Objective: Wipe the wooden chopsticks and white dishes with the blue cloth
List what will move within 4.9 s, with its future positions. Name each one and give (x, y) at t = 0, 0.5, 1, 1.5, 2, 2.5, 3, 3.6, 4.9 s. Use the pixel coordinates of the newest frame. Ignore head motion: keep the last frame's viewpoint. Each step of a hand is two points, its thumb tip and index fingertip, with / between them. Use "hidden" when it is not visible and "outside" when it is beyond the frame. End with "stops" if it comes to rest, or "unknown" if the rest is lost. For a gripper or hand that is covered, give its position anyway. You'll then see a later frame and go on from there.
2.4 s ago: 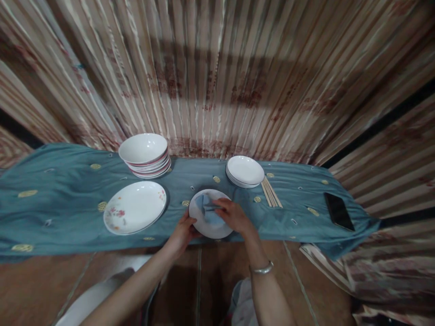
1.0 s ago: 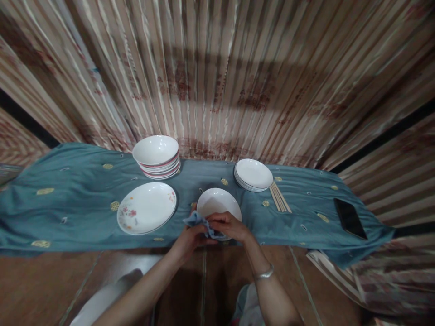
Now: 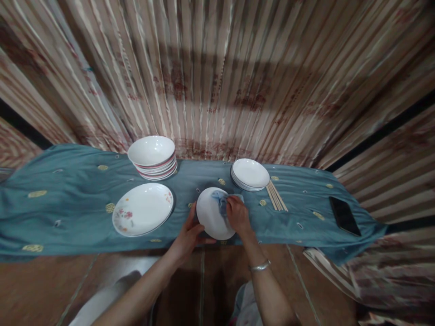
blue cloth: (224, 201) (206, 195) (204, 222) (218, 238) (228, 216) (221, 195) (206, 205) (213, 226) (218, 199)
right hand: (228, 203)/(224, 202) (208, 204)/(205, 195) (205, 218)/(200, 221) (218, 229)/(215, 235) (231, 212)/(230, 216) (221, 207)/(217, 194) (210, 214)/(200, 206) (217, 227)/(210, 233) (218, 212)/(211, 202)

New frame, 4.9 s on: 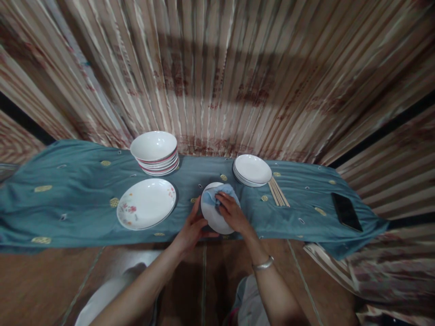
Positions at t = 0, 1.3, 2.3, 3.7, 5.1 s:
blue cloth: (220, 195) (237, 217) (213, 184) (234, 225) (216, 208)
right hand: (220, 207)/(214, 197) (234, 215)/(233, 221) (215, 196)/(213, 182) (235, 214)/(235, 222) (212, 213)/(204, 208)

